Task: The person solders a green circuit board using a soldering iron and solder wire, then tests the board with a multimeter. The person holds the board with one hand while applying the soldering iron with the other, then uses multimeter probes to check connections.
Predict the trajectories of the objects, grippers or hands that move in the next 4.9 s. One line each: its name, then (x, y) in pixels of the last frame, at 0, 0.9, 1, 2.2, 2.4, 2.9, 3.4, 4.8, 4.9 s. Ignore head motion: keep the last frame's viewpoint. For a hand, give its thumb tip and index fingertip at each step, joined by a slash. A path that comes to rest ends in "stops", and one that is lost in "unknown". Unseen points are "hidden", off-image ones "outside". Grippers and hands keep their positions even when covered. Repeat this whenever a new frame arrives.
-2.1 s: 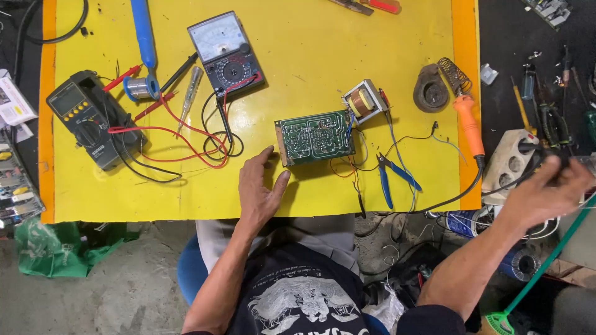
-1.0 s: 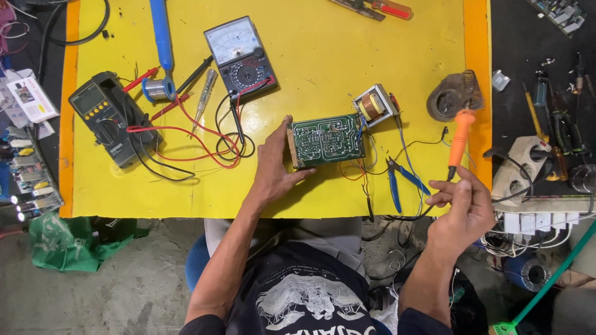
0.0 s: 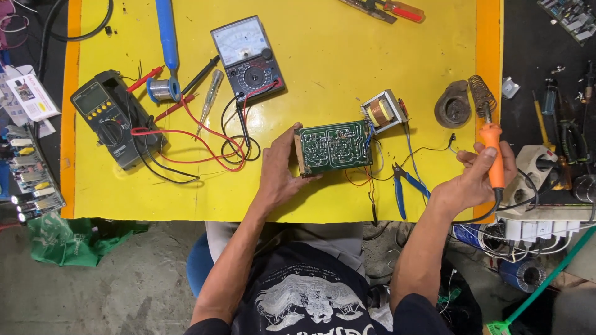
orange soldering iron: (493, 152) (410, 198) (403, 197) (388, 186) (388, 187) (388, 187) (387, 187) (379, 213) (378, 213)
right hand: (493, 151)/(502, 147) (398, 191)/(405, 190) (397, 190)/(404, 189) (380, 176)/(384, 178) (381, 178)/(384, 178) (381, 178)/(385, 178) (381, 178)/(383, 179) (371, 208)/(375, 201) (370, 210)/(374, 203)

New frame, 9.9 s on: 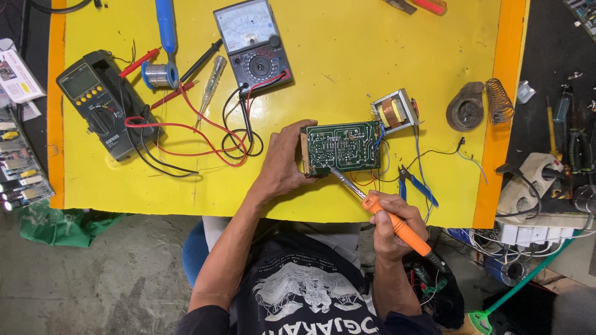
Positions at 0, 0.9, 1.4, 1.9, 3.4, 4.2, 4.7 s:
orange soldering iron: (385, 215) (382, 216) (381, 215) (388, 220) (420, 214) (402, 218) (398, 217)
right hand: (380, 210)/(380, 205) (377, 212)/(379, 206) (378, 211)/(378, 206) (384, 216)/(386, 211) (414, 212)/(416, 206) (401, 215)/(397, 210) (394, 215)/(395, 208)

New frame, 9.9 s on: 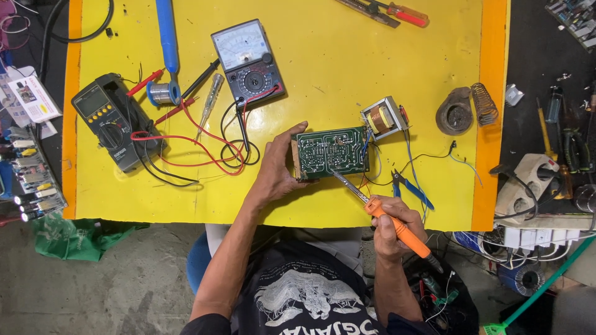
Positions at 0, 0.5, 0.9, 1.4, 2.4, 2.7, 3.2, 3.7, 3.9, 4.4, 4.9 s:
orange soldering iron: (386, 217) (384, 215) (378, 207) (380, 204) (376, 204) (376, 203) (374, 203) (383, 210) (383, 208) (378, 204) (368, 211)
right hand: (383, 213)/(384, 206) (381, 212)/(383, 205) (374, 204)/(377, 199) (377, 200)/(381, 194) (371, 200)/(376, 197) (371, 200)/(376, 197) (370, 201)/(373, 196) (382, 207)/(385, 202) (382, 207)/(387, 200) (374, 206)/(381, 197) (356, 211)/(366, 203)

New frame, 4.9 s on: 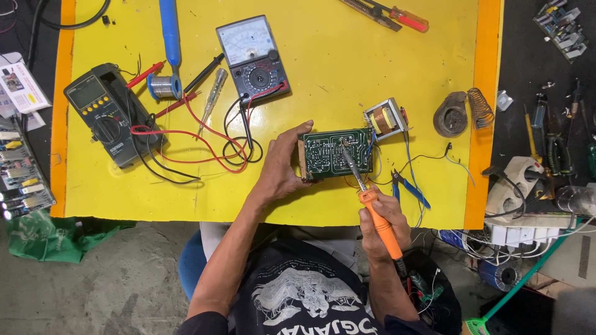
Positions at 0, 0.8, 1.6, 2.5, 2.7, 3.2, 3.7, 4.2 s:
orange soldering iron: (374, 209) (401, 193) (395, 180) stops
right hand: (362, 209)/(373, 202) (398, 190)/(401, 186) (390, 171)/(392, 169) stops

